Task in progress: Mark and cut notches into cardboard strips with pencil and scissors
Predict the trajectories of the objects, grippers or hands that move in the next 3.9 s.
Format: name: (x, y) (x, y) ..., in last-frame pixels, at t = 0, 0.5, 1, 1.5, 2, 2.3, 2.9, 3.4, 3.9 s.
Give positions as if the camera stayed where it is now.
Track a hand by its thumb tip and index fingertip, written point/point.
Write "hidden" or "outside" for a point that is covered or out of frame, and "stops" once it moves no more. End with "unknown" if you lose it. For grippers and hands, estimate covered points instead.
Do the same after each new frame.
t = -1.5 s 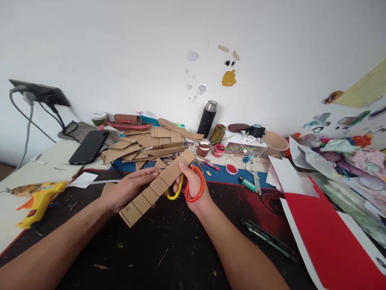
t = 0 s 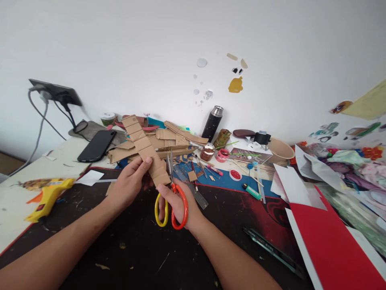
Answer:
marked cardboard strip: (147, 151) (132, 146) (137, 150) (140, 152) (141, 153) (142, 154) (138, 153) (141, 154) (144, 156)
red and yellow handled scissors: (172, 188) (163, 194) (162, 197) (162, 199) (164, 200) (163, 201) (160, 198) (162, 197) (164, 198)
left hand: (157, 158)/(152, 169) (139, 148)/(139, 159) (146, 151)/(145, 161) (146, 155)/(147, 162) (146, 156)/(149, 159) (146, 156)/(149, 160) (142, 156)/(145, 159) (145, 157)/(147, 161) (149, 159)/(150, 164)
right hand: (156, 183)/(159, 188) (150, 192)/(150, 193) (142, 199)/(148, 199) (136, 203)/(151, 203) (137, 204)/(155, 206) (138, 203)/(152, 205) (136, 210)/(144, 197) (137, 201)/(148, 200) (137, 202)/(152, 204)

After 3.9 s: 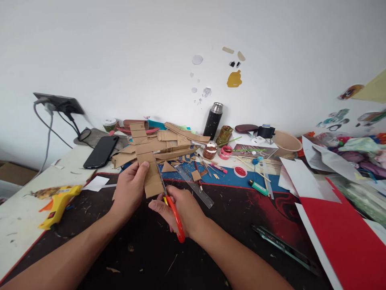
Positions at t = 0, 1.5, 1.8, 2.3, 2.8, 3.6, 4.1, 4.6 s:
marked cardboard strip: (146, 159) (148, 160) (145, 160) (149, 163) (155, 166) (155, 166) (145, 161) (143, 183)
red and yellow handled scissors: (168, 200) (169, 203) (167, 198) (169, 197) (170, 199) (170, 197) (171, 189) (178, 181)
left hand: (151, 161)/(153, 166) (154, 164)/(153, 167) (152, 163)/(150, 167) (156, 165)/(154, 169) (163, 167)/(158, 172) (161, 167)/(158, 171) (149, 161)/(149, 166) (153, 166)/(156, 162)
right hand: (141, 205)/(157, 206) (141, 205)/(158, 208) (141, 206)/(155, 205) (142, 203)/(160, 206) (142, 205)/(158, 202) (142, 200)/(156, 202) (158, 182)/(159, 196) (170, 168)/(161, 184)

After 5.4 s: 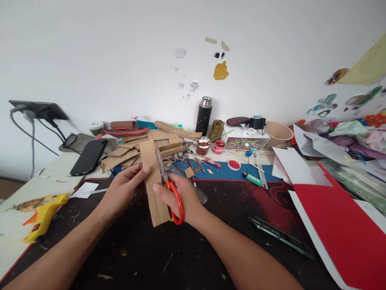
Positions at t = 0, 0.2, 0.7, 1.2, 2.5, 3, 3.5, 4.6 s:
marked cardboard strip: (154, 182) (149, 180) (136, 173) hidden (141, 177) (142, 177) (143, 177) (143, 180)
red and yellow handled scissors: (168, 185) (166, 185) (162, 187) (161, 194) (161, 196) (161, 196) (160, 197) (160, 200)
left hand: (152, 168)/(152, 174) (152, 167)/(151, 170) (137, 157)/(138, 160) unknown
right hand: (147, 187)/(153, 188) (145, 187)/(152, 190) (148, 186)/(147, 194) (139, 195)/(145, 200) (136, 196)/(154, 205) (135, 197)/(156, 205) (137, 196)/(150, 205) (128, 211)/(150, 208)

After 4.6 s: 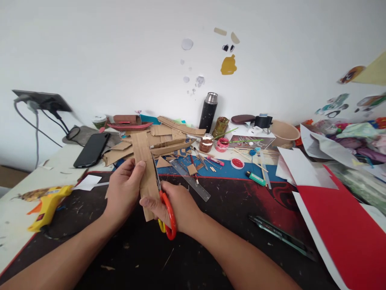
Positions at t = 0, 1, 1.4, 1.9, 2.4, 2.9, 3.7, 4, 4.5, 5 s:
marked cardboard strip: (147, 175) (149, 175) (149, 175) (149, 177) (149, 176) (149, 176) (153, 182) (154, 184) (156, 185) (157, 185)
red and yellow handled scissors: (162, 196) (164, 194) (164, 194) (164, 195) (167, 193) (165, 193) (168, 189) (168, 189) (170, 186) (169, 186)
right hand: (130, 205)/(152, 203) (143, 188)/(154, 204) (142, 189)/(158, 204) (135, 197)/(151, 202) (143, 189)/(160, 202) (138, 193)/(153, 201) (143, 188)/(153, 195) (143, 187)/(154, 194) (149, 180)/(156, 193) (146, 181)/(152, 189)

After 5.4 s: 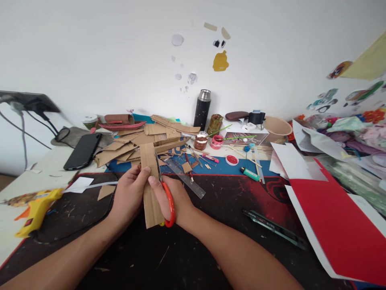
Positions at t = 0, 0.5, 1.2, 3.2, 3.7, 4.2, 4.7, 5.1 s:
marked cardboard strip: (151, 184) (151, 184) (152, 184) (155, 192) stops
left hand: (154, 164)/(152, 170) (154, 165)/(152, 170) (155, 165)/(153, 170) (162, 174)/(158, 177) (160, 173)/(158, 175) (161, 173)/(158, 175) (161, 173)/(157, 175) (161, 171)/(155, 175)
right hand: (142, 178)/(145, 189) (142, 178)/(146, 191) (147, 176)/(152, 196) unknown

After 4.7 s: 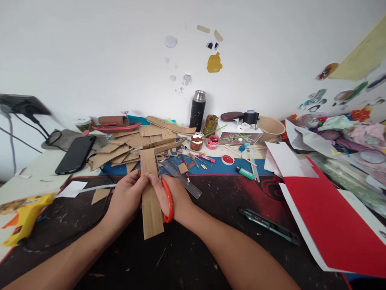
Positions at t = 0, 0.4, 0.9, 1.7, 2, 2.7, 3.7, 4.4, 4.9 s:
marked cardboard strip: (151, 193) (150, 191) (150, 189) (149, 191) (151, 192) (145, 186) (150, 157) (147, 165) (151, 162)
red and yellow handled scissors: (162, 182) (161, 181) (160, 179) (162, 179) (164, 178) (174, 167) (179, 162) (187, 158) (192, 157)
left hand: (157, 174)/(153, 177) (157, 172)/(150, 177) (153, 170)/(151, 176) (155, 170)/(151, 175) (159, 173)/(154, 178) (151, 168)/(151, 171) (151, 170)/(152, 175) (134, 168)/(148, 152) (150, 175)/(146, 153)
right hand: (144, 173)/(152, 193) (145, 172)/(149, 191) (145, 172)/(149, 190) (148, 171)/(156, 189) (147, 172)/(157, 188) (159, 162)/(164, 169) (168, 154)/(167, 163) (178, 148)/(184, 168) (181, 148)/(186, 166)

